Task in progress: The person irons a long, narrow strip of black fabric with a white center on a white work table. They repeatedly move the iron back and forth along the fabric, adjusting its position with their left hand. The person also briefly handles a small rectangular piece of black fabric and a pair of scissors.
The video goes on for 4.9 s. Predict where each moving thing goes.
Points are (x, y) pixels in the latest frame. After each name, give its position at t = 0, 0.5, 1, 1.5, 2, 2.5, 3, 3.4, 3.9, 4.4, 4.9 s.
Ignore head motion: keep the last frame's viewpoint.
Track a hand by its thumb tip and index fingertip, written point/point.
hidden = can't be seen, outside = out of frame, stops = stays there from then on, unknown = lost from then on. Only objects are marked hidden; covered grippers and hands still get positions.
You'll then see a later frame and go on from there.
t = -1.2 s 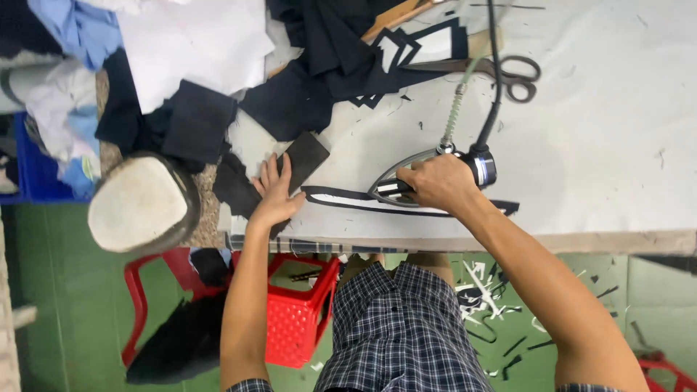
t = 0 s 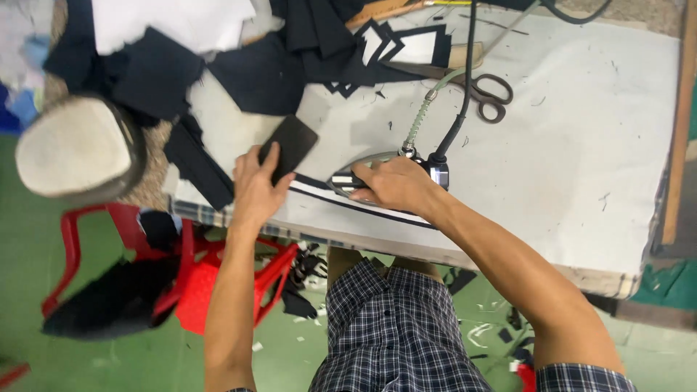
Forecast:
steam iron: (387, 181) (462, 189) (495, 223) (606, 223) (606, 187) (591, 188) (625, 173) stops
dark rectangular pressing block: (286, 148) (338, 186) (379, 198) (462, 223) (403, 140) (393, 135) stops
large tailor scissors: (463, 83) (463, 83) (463, 83) (463, 83) (463, 83) (463, 83) (463, 83) (463, 80) (493, 123) (487, 118) (487, 118)
large black cloth: (319, 38) (319, 38) (319, 38) (319, 38) (319, 38) (319, 38) (319, 38) outside (252, 8) (242, 20) (244, 20)
stack of black collar pieces with white interfacing: (403, 49) (403, 49) (403, 49) (403, 49) (403, 49) (403, 49) (403, 49) (403, 49) (403, 49) (398, 46) outside
small black fabric rectangle: hidden hidden hidden hidden hidden hidden hidden hidden (330, 59) (330, 59) (364, 32)
left hand: (292, 177)/(276, 145) (346, 205)/(350, 175) (388, 216)/(399, 188) (453, 239)/(490, 219) (418, 163)/(423, 138) (423, 235)/(420, 215) (451, 202)/(445, 183) (344, 52)/(326, 7) (168, 1)/outside (227, 90)/(198, 51) (301, 112)/(286, 85)
right hand: (353, 198)/(365, 178) (442, 211)/(446, 183) (472, 248)/(475, 228) (619, 211)/(632, 205) (625, 174)/(650, 161) (606, 173)/(641, 166) (550, 129)/(553, 125) (469, 100)/(475, 79) (495, 145)/(503, 132) (421, 55)/(453, 61) outside

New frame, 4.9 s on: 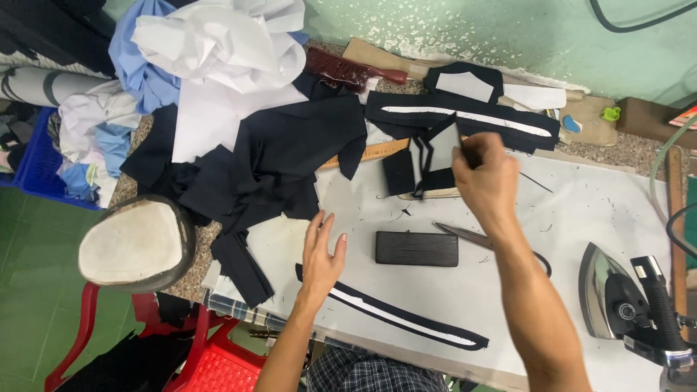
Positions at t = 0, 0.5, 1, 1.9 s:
large tailor scissors: (486, 242) (486, 242) (486, 242) (518, 217)
stack of black collar pieces with white interfacing: (439, 150) (485, 151) (476, 169) (458, 144)
small black fabric rectangle: (399, 172) (411, 194) stops
left hand: (345, 237)/(334, 214) (432, 281)/(451, 270) (361, 168)/(366, 163) (414, 266)/(423, 238)
right hand: (456, 153)/(464, 144) (502, 155)/(548, 131) (556, 162)/(583, 149) (512, 223)/(513, 217)

